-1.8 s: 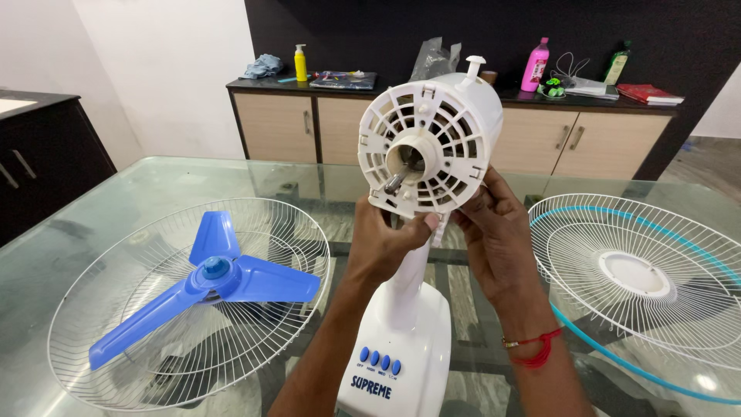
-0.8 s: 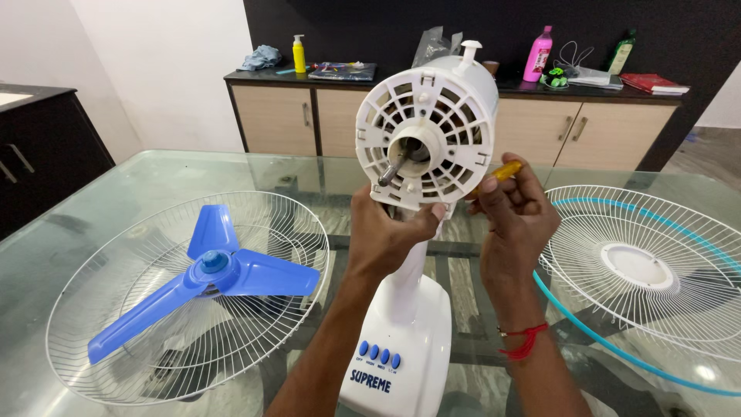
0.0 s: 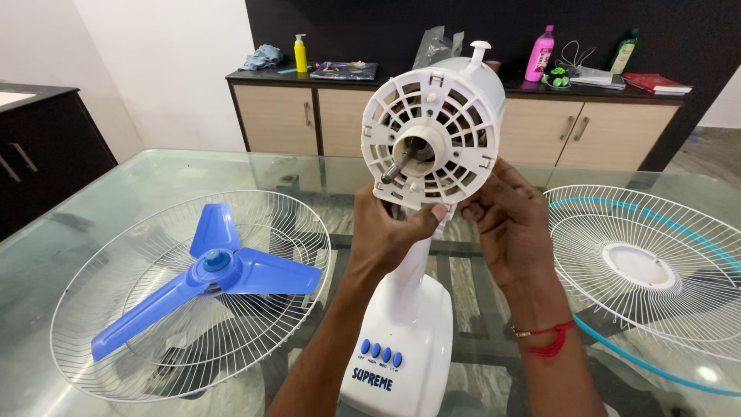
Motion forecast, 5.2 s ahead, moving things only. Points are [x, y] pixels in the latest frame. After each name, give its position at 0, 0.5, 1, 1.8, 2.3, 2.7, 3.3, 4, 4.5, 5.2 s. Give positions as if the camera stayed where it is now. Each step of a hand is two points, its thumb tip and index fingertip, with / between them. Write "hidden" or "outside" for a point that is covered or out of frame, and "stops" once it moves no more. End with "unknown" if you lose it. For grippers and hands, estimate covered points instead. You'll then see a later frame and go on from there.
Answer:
yellow screwdriver: [494, 169] [491, 168] [488, 166] [527, 176] [588, 179] [598, 213] [518, 265] [484, 271] [528, 257] [517, 199]
left hand: [441, 210]/[434, 189] [437, 208]/[434, 189] [437, 205]/[431, 191] [444, 210]/[432, 192] [453, 209]/[430, 185] [449, 209]/[331, 126] [453, 206]/[426, 168] [450, 202]/[431, 178] [455, 207]/[437, 182] [446, 208]/[434, 189]
right hand: [493, 184]/[476, 153] [472, 184]/[459, 166] [475, 183]/[470, 164] [534, 170]/[536, 161] [549, 167]/[641, 124] [551, 195]/[605, 190] [481, 236]/[529, 253] [450, 241]/[487, 256] [493, 230]/[533, 248] [523, 181]/[511, 184]

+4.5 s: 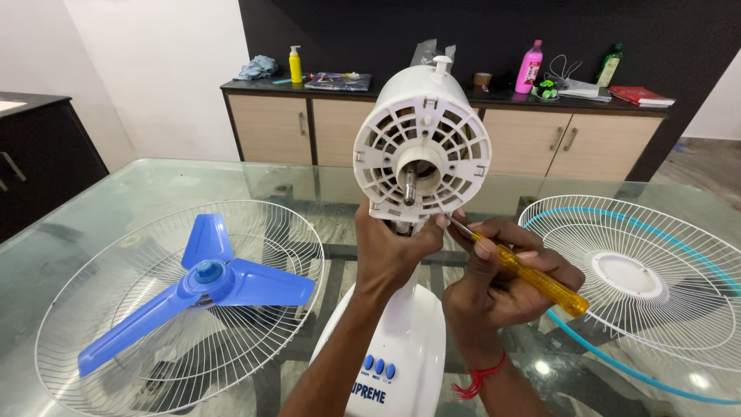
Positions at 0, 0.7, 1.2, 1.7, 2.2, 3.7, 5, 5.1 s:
yellow screwdriver: [518, 266] [507, 208] [487, 200] [472, 206] [480, 208] [472, 210] [562, 197] [556, 197]
left hand: [445, 217]/[427, 192] [437, 217]/[426, 199] [424, 223]/[424, 200] [417, 226]/[418, 203] [417, 223]/[420, 204] [417, 223]/[422, 205] [437, 221]/[334, 138] [431, 221]/[336, 142]
right hand: [483, 239]/[523, 257] [511, 191]/[500, 194] [492, 196]/[504, 170] [470, 203]/[474, 197] [468, 202]/[479, 201] [455, 205]/[461, 212] [524, 186]/[596, 142] [517, 183]/[574, 143]

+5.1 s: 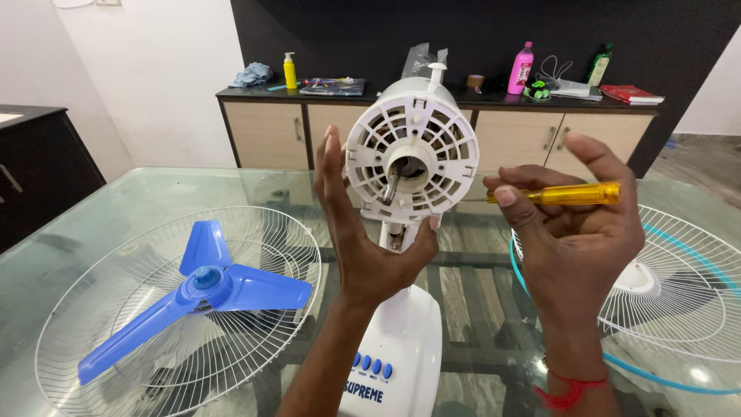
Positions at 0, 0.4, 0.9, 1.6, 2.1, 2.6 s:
yellow screwdriver: [546, 196] [543, 219] [547, 231] [546, 248] [540, 247] [535, 247]
left hand: [427, 220]/[332, 144] [422, 215]/[368, 137] [446, 169]/[338, 125] [451, 180]/[360, 100] [457, 177]/[362, 107] [455, 182]/[404, 111]
right hand: [509, 182]/[563, 143] [508, 207]/[539, 188] [499, 204]/[548, 192] [477, 216]/[512, 220] [516, 199]/[507, 159] [529, 235]/[535, 199]

